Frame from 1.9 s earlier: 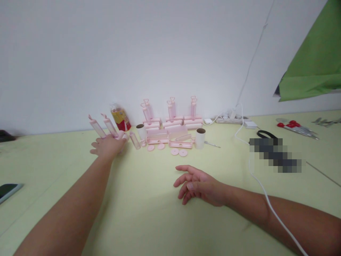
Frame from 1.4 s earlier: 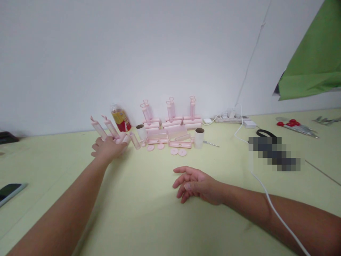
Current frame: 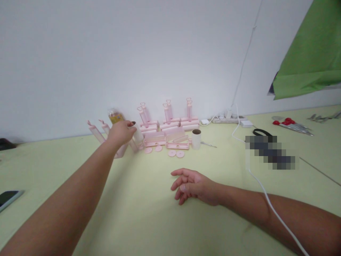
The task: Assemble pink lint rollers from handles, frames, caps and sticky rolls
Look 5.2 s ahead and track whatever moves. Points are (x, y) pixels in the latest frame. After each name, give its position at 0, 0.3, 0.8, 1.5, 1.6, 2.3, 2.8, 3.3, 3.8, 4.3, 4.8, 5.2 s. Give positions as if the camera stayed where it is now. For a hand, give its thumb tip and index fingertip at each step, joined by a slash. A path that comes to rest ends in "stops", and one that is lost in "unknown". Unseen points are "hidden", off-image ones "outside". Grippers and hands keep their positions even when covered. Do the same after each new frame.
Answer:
white sticky roll: (136, 132) (153, 128) (194, 164) (188, 170) (187, 171) (187, 176) (188, 172) (189, 179) (191, 174) (192, 171) (188, 173) (187, 171)
round pink end cap: (149, 150) (149, 150) (149, 150) (165, 167) (168, 166) (179, 170) (182, 166) (185, 164) (190, 157) (192, 154) (193, 157) hidden
round pink end cap: (158, 149) (158, 149) (158, 149) (158, 149) (158, 149) (158, 149) (158, 149) (160, 150) (163, 165) (172, 185) (179, 189) (181, 187)
left hand: (135, 128)/(133, 127) (145, 128)/(143, 129) (164, 160)/(161, 154) (166, 165)/(166, 167) (168, 164)/(171, 157) (176, 177)/(178, 168) (178, 176)/(184, 165) (162, 156)/(161, 148) (164, 165)/(161, 170) (177, 187)/(176, 183) (182, 195)/(182, 171) (185, 189)/(182, 173)
right hand: (180, 191)/(173, 176) (182, 182)/(174, 170) (190, 166)/(188, 162) (182, 179)/(182, 167) (181, 184)/(179, 166) (181, 191)/(177, 170) (183, 185)/(181, 168) (185, 181)/(185, 161) (186, 169)/(190, 158) (190, 163)/(193, 157) (188, 169)/(192, 158) (187, 165)/(191, 158)

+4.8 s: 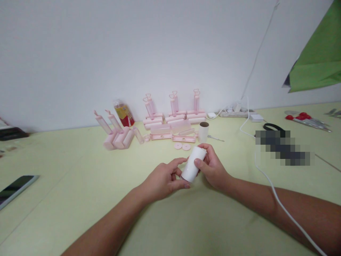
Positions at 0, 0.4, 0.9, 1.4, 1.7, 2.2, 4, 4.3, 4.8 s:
white sticky roll: (194, 164) (193, 162) (192, 164) (199, 166) (197, 165) (194, 166) hidden (203, 169) (198, 166)
round pink end cap: (186, 179) (188, 177) (191, 181) (200, 185) (198, 182) (196, 181) hidden (204, 189) (199, 185)
pink roller frame: (161, 137) (161, 137) (161, 137) (161, 137) (161, 137) (161, 137) (187, 179) (188, 167) (185, 163)
left hand: (189, 186)/(188, 162) (192, 179)/(188, 164) (192, 176)/(192, 166) (197, 206)/(193, 158) (176, 162)/(175, 155) (152, 135)/(147, 137) (200, 190)/(190, 172) (196, 196)/(191, 181) (195, 198)/(187, 187)
right hand: (195, 160)/(199, 150) (194, 157)/(197, 150) (187, 193)/(196, 142) (193, 192)/(198, 147) (191, 190)/(193, 152) (191, 190)/(190, 152) unknown

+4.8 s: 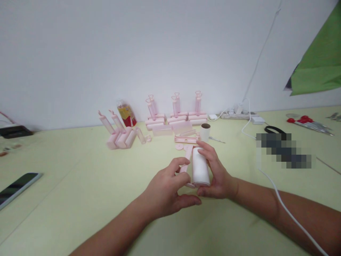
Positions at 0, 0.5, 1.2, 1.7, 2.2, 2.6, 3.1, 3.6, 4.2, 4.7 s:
white sticky roll: (200, 166) (198, 168) (198, 171) (196, 173) (197, 183) (198, 181) (197, 179) (196, 173) (194, 170) (193, 170)
round pink end cap: (201, 184) (200, 185) (199, 194) (197, 195) (198, 193) (197, 191) (195, 189) (189, 177) (183, 170) (183, 170)
pink roller frame: (187, 164) (186, 164) (187, 169) (185, 170) (186, 188) (186, 190) (186, 188) (180, 177) (179, 170) (179, 170)
left hand: (197, 198)/(189, 187) (193, 190)/(184, 187) (193, 197)/(186, 190) (195, 200)/(185, 199) (197, 200)/(184, 198) (195, 197)/(186, 196) (194, 195)/(186, 194) (191, 184)/(182, 179) (191, 177)/(187, 164) (190, 176)/(187, 164)
right hand: (198, 198)/(199, 152) (199, 198)/(191, 160) (200, 208)/(193, 174) (198, 211)/(192, 175) (195, 206)/(189, 179) (196, 200)/(191, 181) (194, 198)/(191, 178) (189, 183)/(189, 167) (187, 180)/(187, 161) (187, 180)/(187, 162)

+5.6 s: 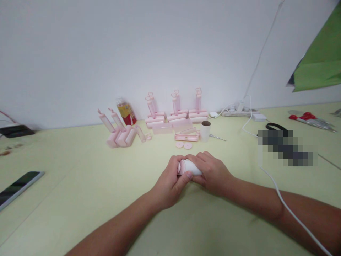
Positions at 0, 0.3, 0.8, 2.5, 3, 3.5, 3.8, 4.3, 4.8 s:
white sticky roll: (193, 168) (193, 168) (193, 168) (198, 161) (200, 158) (202, 158) (200, 161) (198, 160) (195, 161)
pink roller frame: (179, 168) (179, 168) (180, 168) (194, 167) (195, 163) (197, 163) (194, 167) (191, 166) (189, 168)
clear roller handle: (141, 134) (141, 134) (141, 134) hidden (139, 130) (180, 174) (179, 176) (175, 175) (174, 176)
right hand: (187, 178)/(187, 160) (187, 178)/(187, 160) (188, 177)/(186, 159) (195, 155)/(191, 165) (197, 153)/(190, 162) (198, 153)/(193, 160) (197, 155)/(192, 159) (193, 165)/(191, 158) (189, 168)/(188, 159)

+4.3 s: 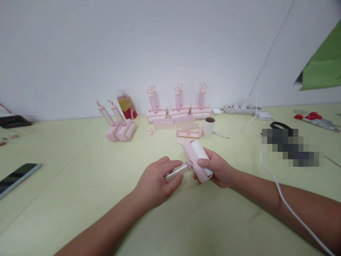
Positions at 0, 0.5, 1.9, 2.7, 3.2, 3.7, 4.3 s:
white sticky roll: (201, 156) (198, 158) (201, 144) (206, 137) (224, 150) (227, 147) (240, 156)
pink roller frame: (194, 163) (192, 165) (195, 150) (199, 146) (215, 158) (218, 154) (227, 160)
clear roller handle: (178, 171) (177, 173) (180, 160) (183, 154) (195, 166) (199, 156) (205, 162)
pink heart-shaped handle cap: (150, 131) (150, 131) (150, 131) (150, 131) (150, 131) (152, 131) (184, 164)
left hand: (180, 175)/(185, 168) (179, 177)/(183, 168) (181, 169)/(179, 157) (181, 166)/(182, 160) (186, 176)/(185, 173) (159, 133)/(155, 135) (188, 162)/(189, 164)
right hand: (197, 161)/(193, 155) (192, 165)/(190, 156) (201, 151)/(197, 146) (224, 134)/(195, 141) (196, 167)/(192, 162) (200, 157)/(194, 152) (201, 163)/(195, 160)

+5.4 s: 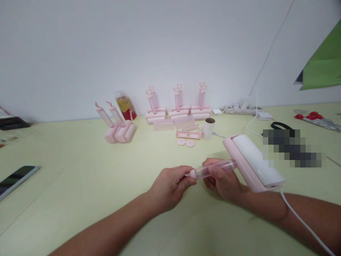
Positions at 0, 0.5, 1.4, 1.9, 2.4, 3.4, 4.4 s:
white sticky roll: (257, 161) (239, 154) (215, 145) (180, 161) (177, 168) hidden hidden
pink roller frame: (242, 166) (231, 163) (214, 158) (189, 168) (187, 173) (185, 175) (190, 157)
clear roller handle: (215, 169) (213, 172) (210, 177) (207, 188) (207, 192) (206, 194) (214, 192)
pink heart-shaped handle cap: (191, 174) (191, 175) (209, 195) (227, 208) (230, 211) (228, 210) (229, 204)
translucent pink roller cover: (164, 124) (164, 124) (166, 124) (165, 132) (168, 154) (174, 167) (175, 160)
left hand: (194, 179)/(195, 181) (193, 181)/(190, 186) (169, 131)/(167, 128) (166, 136)/(159, 133) (169, 163)/(169, 152) (174, 176)/(173, 163) (206, 190)/(205, 187)

